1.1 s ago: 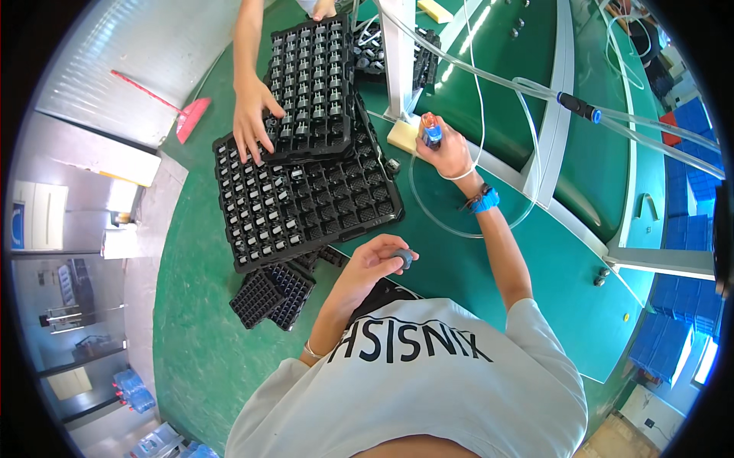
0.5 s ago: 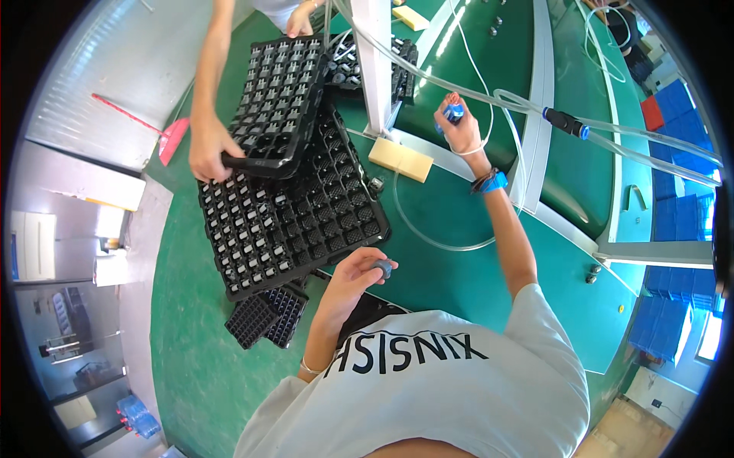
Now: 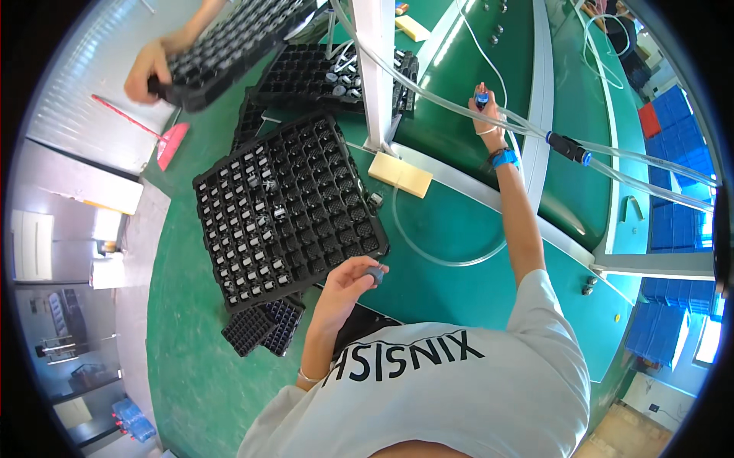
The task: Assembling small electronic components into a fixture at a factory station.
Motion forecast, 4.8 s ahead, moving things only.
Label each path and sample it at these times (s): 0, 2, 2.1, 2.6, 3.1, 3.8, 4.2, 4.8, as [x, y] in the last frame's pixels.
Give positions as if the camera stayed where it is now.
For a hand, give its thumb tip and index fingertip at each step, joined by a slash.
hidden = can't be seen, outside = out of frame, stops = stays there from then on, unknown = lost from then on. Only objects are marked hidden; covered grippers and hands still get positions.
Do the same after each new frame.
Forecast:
blue and tan handheld fixture with air hose: [482, 100] [414, 164] stops
left hand: [371, 278]/[375, 262] [297, 244]/[289, 233] [287, 234]/[280, 223] [287, 219]/[278, 203] [287, 220]/[279, 204] [268, 219]/[262, 200] [273, 217]/[269, 205] [279, 211]/[275, 203]
right hand: [470, 99]/[482, 90] [403, 172]/[410, 152] [400, 176]/[409, 149] [394, 177]/[409, 148] [394, 182]/[409, 154] stops

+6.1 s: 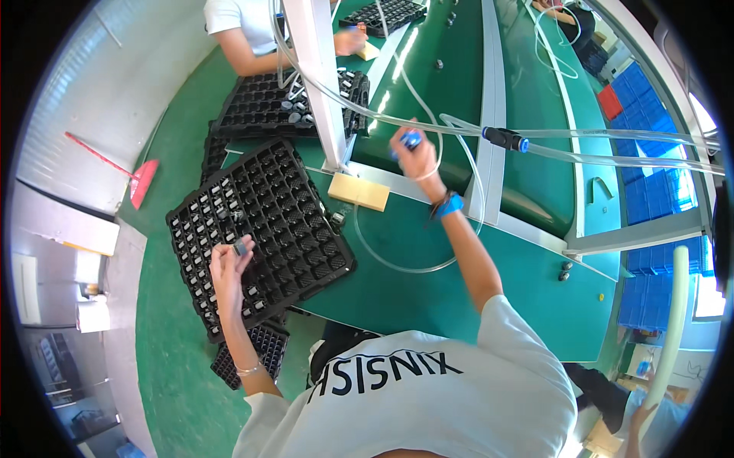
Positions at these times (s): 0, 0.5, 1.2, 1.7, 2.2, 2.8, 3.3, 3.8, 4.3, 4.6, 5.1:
blue and tan handheld fixture with air hose: [408, 141] [417, 120] [359, 212] [376, 229] [376, 239] [372, 251] [379, 179] [367, 181] [369, 180] [370, 180] [411, 134]
small grey two-pin plug: [241, 247] [264, 276] [309, 275] [356, 264] [361, 271] [357, 280] hidden hidden hidden hidden hidden
left hand: [230, 249]/[234, 249] [250, 277]/[254, 259] [303, 282]/[301, 262] [360, 273]/[349, 253] [366, 280]/[357, 261] [366, 287]/[348, 255] [316, 284]/[298, 264] [286, 276]/[274, 261] [234, 224]/[226, 210] [236, 216]/[232, 210] [229, 222]/[229, 213]
right hand: [393, 139]/[397, 134] [404, 116]/[409, 110] [360, 198]/[348, 195] [375, 212]/[352, 221] [369, 231]/[353, 237] [364, 246]/[348, 243] [370, 183]/[373, 168] [355, 195]/[363, 167] [353, 198]/[363, 166] [353, 196]/[363, 166] [398, 135]/[403, 128]

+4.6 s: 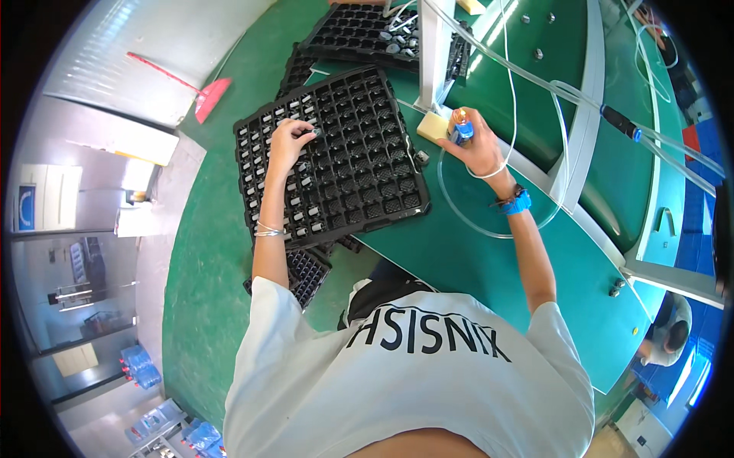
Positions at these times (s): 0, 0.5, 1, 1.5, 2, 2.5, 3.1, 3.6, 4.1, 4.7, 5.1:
blue and tan handheld fixture with air hose: [462, 128] [508, 97] [531, 79] [446, 165] [445, 180] [442, 186] [459, 128] [460, 127] [459, 128] stops
small grey two-pin plug: [312, 132] [308, 137] [350, 171] [418, 193] [423, 201] [425, 209] hidden hidden hidden hidden hidden
small grey two-pin plug: hidden hidden hidden hidden hidden hidden [307, 121] [307, 121] [306, 119] [312, 115] [326, 134]
left hand: [311, 136]/[307, 129] [303, 138]/[305, 130] [335, 172]/[351, 158] [414, 206]/[403, 183] [420, 211]/[410, 195] [430, 220]/[414, 181] [327, 161]/[319, 150] [304, 122]/[301, 112] [309, 121]/[306, 115] [302, 114]/[300, 113] [311, 129]/[314, 133]
right hand: [442, 140]/[458, 113] [496, 93]/[502, 89] [519, 79]/[530, 73] [456, 143]/[429, 143] [446, 162]/[421, 166] [442, 169]/[425, 166] [448, 137]/[458, 117] [442, 142]/[458, 114] [441, 142]/[457, 113] [442, 140]/[456, 118] [443, 137]/[455, 116]

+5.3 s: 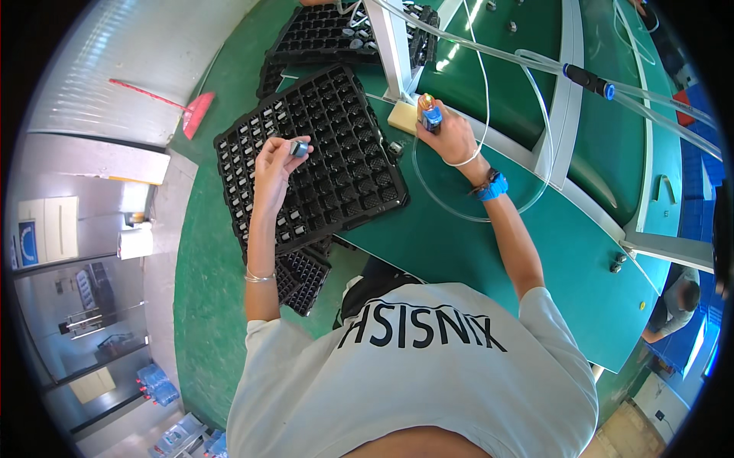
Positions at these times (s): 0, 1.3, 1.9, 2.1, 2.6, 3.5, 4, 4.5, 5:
blue and tan handheld fixture with air hose: [430, 114] [430, 114] [509, 59] [517, 55] [428, 144] [441, 112] [432, 116] [430, 115] [505, 65]
small grey two-pin plug: [298, 149] [315, 160] [343, 169] [347, 170] [384, 189] hidden hidden hidden hidden
small grey two-pin plug: [395, 148] [395, 148] [395, 148] [395, 148] [395, 148] [395, 148] [394, 160] [394, 173] [361, 205]
left hand: [288, 141]/[292, 143] [301, 154]/[318, 145] [332, 173]/[337, 159] [339, 174]/[346, 160] [389, 199]/[381, 176] [387, 168]/[376, 149] [401, 157]/[396, 141] [403, 170]/[405, 160] [351, 192]/[369, 184]
right hand: [418, 125]/[430, 103] [418, 126]/[429, 105] [495, 55]/[504, 50] [505, 54]/[514, 48] [433, 119]/[411, 122] [428, 116]/[435, 104] [415, 128]/[429, 101] [413, 127]/[427, 101] [486, 64]/[498, 57]

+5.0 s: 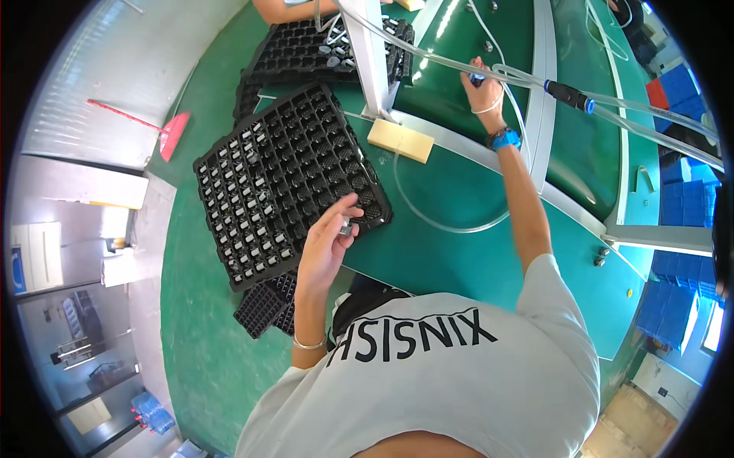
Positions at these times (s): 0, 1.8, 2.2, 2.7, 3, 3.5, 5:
blue and tan handheld fixture with air hose: [477, 74] [412, 194] [412, 130] [407, 131] [409, 131] [408, 130] [456, 93]
small grey two-pin plug: [345, 226] [394, 224] hidden hidden hidden hidden hidden
left hand: [335, 213]/[351, 204] [411, 244]/[373, 197] [375, 226]/[346, 197] [367, 224]/[345, 200] [355, 217]/[338, 196] [343, 214]/[330, 198] [250, 152]/[260, 155]
right hand: [458, 75]/[470, 66] [413, 180]/[391, 180] [403, 138]/[409, 114] [394, 144]/[405, 115] [392, 145]/[406, 116] [396, 137]/[407, 120] [446, 88]/[452, 87]

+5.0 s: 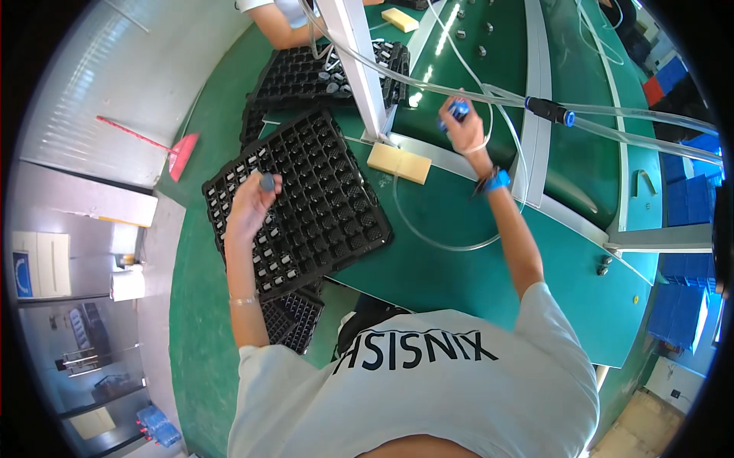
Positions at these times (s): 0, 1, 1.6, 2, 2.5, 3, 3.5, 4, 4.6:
blue and tan handheld fixture with air hose: [455, 112] [415, 181] [409, 216] [426, 173] [413, 150] [410, 153] [415, 152] [413, 150] [413, 164]
small grey two-pin plug: [267, 182] [381, 235] [394, 249] [404, 188] hidden hidden hidden hidden hidden
small grey two-pin plug: hidden hidden hidden hidden hidden hidden [262, 152] [264, 147] [286, 181]
left hand: [257, 175]/[266, 178] [389, 250]/[373, 227] [410, 263]/[372, 214] [397, 255]/[360, 208] [269, 203]/[266, 196] [258, 164]/[255, 153] [260, 159]/[259, 154] [264, 146]/[262, 144] [274, 176]/[281, 171]
right hand: [446, 108]/[451, 106] [417, 157]/[395, 165] [404, 205]/[384, 210] [419, 167]/[409, 160] [403, 159]/[407, 142] [402, 157]/[407, 142] [401, 160]/[408, 142] [404, 155]/[411, 140] [406, 173]/[414, 151]

